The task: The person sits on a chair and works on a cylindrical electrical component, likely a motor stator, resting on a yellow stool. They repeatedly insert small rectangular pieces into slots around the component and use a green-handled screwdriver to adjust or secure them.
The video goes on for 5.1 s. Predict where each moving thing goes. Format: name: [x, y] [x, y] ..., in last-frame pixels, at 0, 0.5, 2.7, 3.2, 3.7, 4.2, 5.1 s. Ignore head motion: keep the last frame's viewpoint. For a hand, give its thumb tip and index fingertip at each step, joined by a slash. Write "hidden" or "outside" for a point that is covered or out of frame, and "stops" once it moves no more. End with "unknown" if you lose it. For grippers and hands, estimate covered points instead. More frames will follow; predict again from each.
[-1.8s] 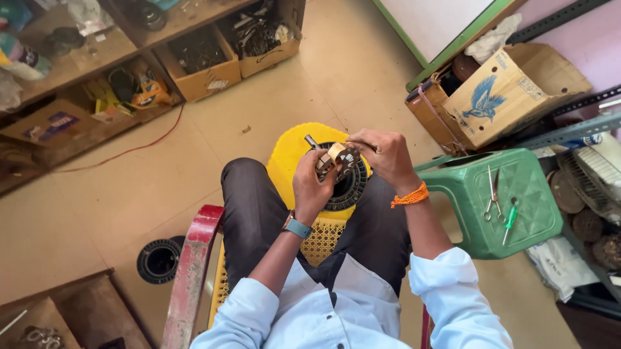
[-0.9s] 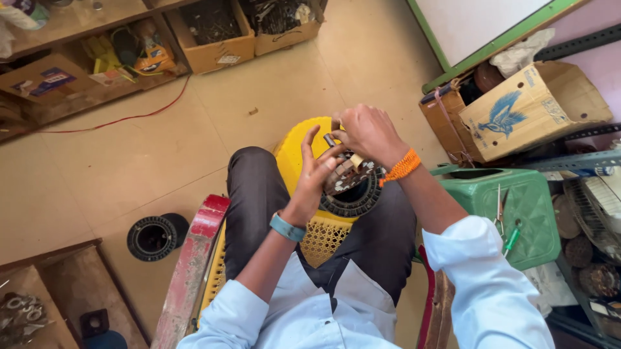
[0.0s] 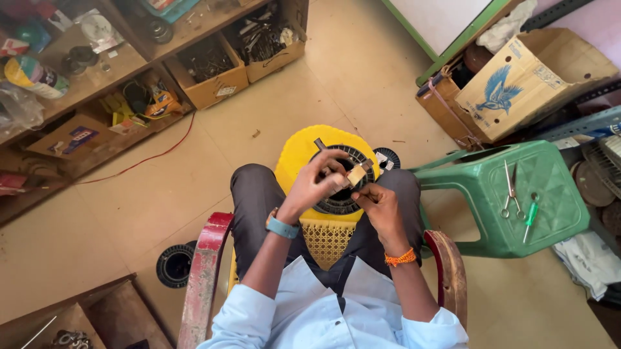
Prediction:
round slotted motor stator with metal shaft: [349, 174] [340, 163] [331, 178] [334, 182] [340, 181] [347, 179] [346, 182]
left hand: [343, 179]/[344, 158] [344, 173]/[333, 156] [330, 173]/[332, 159] [331, 177]/[335, 163] [339, 186]/[341, 167] [344, 186]/[350, 164] [336, 166]/[336, 158]

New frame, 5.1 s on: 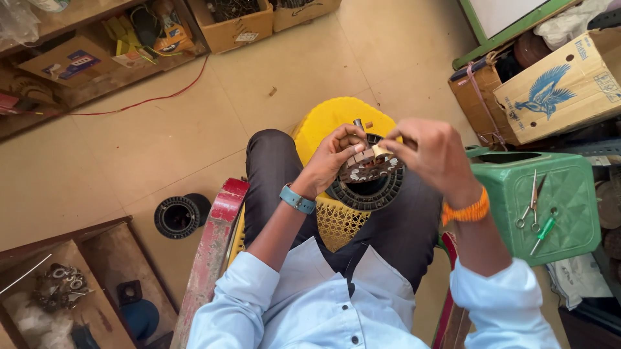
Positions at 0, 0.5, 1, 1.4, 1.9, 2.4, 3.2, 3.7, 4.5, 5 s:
round slotted motor stator with metal shaft: [371, 163] [370, 157] [368, 153] [371, 153] [375, 160] [369, 156] [366, 150] [371, 152] [375, 159] [370, 160]
left hand: [363, 144]/[364, 135] [361, 152]/[362, 131] [369, 158]/[358, 139] [374, 159]/[363, 143] [365, 141]/[364, 124] [360, 139]/[361, 133] [367, 156]/[357, 138] [372, 159]/[362, 144] [369, 168]/[366, 148] [360, 144]/[357, 139]
right hand: [385, 143]/[394, 137] [366, 189]/[371, 199] [416, 149]/[419, 148] [387, 119]/[391, 116] [373, 120]/[380, 115] [375, 173]/[379, 176] [411, 159]/[407, 157] [430, 153]/[424, 157] [361, 116]/[362, 114] [387, 156]/[388, 152]

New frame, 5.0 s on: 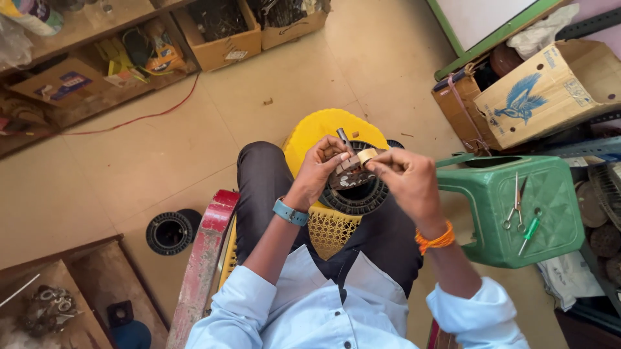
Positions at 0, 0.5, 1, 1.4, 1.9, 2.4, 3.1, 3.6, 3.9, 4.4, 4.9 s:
round slotted motor stator with metal shaft: [357, 169] [351, 161] [353, 159] [358, 160] [360, 169] [355, 168] [357, 160] [356, 155] [359, 158] [356, 166] [355, 162]
left hand: [347, 154]/[344, 149] [342, 141]/[341, 134] [353, 163]/[342, 149] [359, 167]/[347, 154] [339, 152]/[343, 138] [348, 151]/[347, 133] [358, 169]/[348, 142] [356, 162]/[344, 150] [361, 164]/[348, 155] [336, 135]/[330, 118] [344, 148]/[348, 143]
right hand: [373, 164]/[374, 160] [350, 187]/[350, 191] [385, 165]/[387, 164] [370, 134]/[374, 129] [361, 143]/[360, 137] [363, 144]/[368, 139] [362, 191]/[363, 194] [376, 131]/[382, 130] [365, 126]/[371, 124] [348, 124]/[351, 117] [364, 170]/[371, 171]

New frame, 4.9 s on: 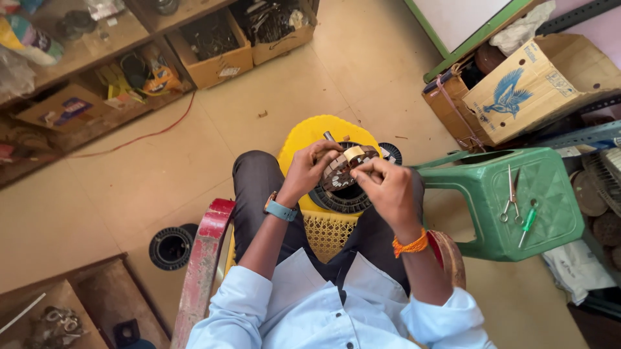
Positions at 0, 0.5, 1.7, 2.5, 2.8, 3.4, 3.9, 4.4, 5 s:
round slotted motor stator with metal shaft: [347, 167] [348, 165] [355, 161] [356, 167] [350, 169] [352, 162] [346, 159] [317, 176] [335, 182]
left hand: [336, 154]/[340, 149] [349, 158]/[353, 144] [355, 166]/[344, 159] [342, 141]/[333, 119] [340, 150]/[345, 142] [349, 167]/[351, 143] [349, 166]/[335, 149] [324, 181]/[319, 166] [333, 192]/[330, 166]
right hand: [356, 173]/[363, 174] [360, 190]/[361, 190] [370, 137]/[376, 133] [339, 124]/[345, 116] [356, 155]/[363, 150] [362, 180]/[366, 185] [361, 194]/[364, 196] [519, 218]/[531, 222] [537, 227]/[544, 225]

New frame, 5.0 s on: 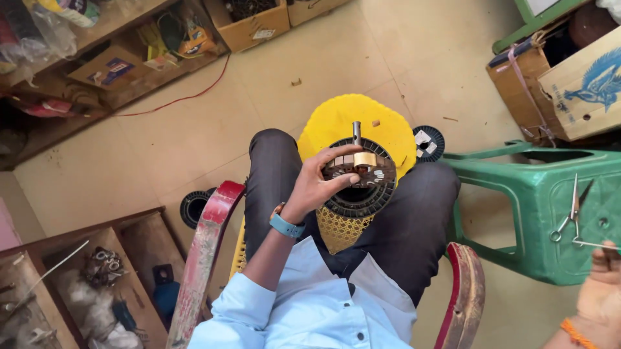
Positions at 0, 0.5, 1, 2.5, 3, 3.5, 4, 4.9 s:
round slotted motor stator with metal shaft: [360, 170] [372, 180] [375, 184] [370, 168] [370, 168] [371, 169] [372, 168] [382, 175]
green-handled screwdriver: [607, 246] [416, 195] [425, 186] [420, 170] [420, 162] [395, 182] [394, 153] [398, 166]
left hand: [356, 180]/[358, 151] [370, 191]/[369, 170] [374, 196]/[373, 175] [369, 178]/[366, 160] [371, 178]/[367, 161] [372, 178]/[369, 159] [376, 179]/[374, 153] [383, 187]/[382, 166]
right hand: [608, 248]/[619, 246] [406, 207]/[462, 187] [407, 200]/[473, 182] [403, 174]/[445, 159] [401, 163]/[438, 142] [378, 179]/[397, 167] [386, 152]/[404, 130] [397, 172]/[417, 149]

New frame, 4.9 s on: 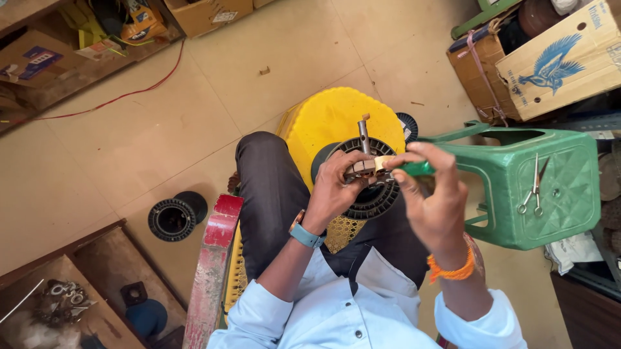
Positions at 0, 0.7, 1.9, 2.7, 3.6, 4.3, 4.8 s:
round slotted motor stator with metal shaft: [372, 169] [371, 169] [373, 170] [374, 164] [356, 162] [345, 176] [354, 204]
green-handled screwdriver: [411, 170] [429, 184] [403, 193] [421, 164] [563, 205] [534, 216] [527, 252]
left hand: [373, 181]/[371, 160] [370, 181]/[366, 162] [370, 181]/[368, 160] [371, 175]/[369, 154] [354, 167]/[347, 137] [343, 186]/[332, 169] [348, 218]/[340, 208]
right hand: [397, 170]/[418, 147] [414, 190]/[441, 170] [384, 188]/[401, 179] [408, 170]/[415, 152] [559, 199]/[575, 193] [535, 200]/[528, 203] [530, 252]/[540, 245]

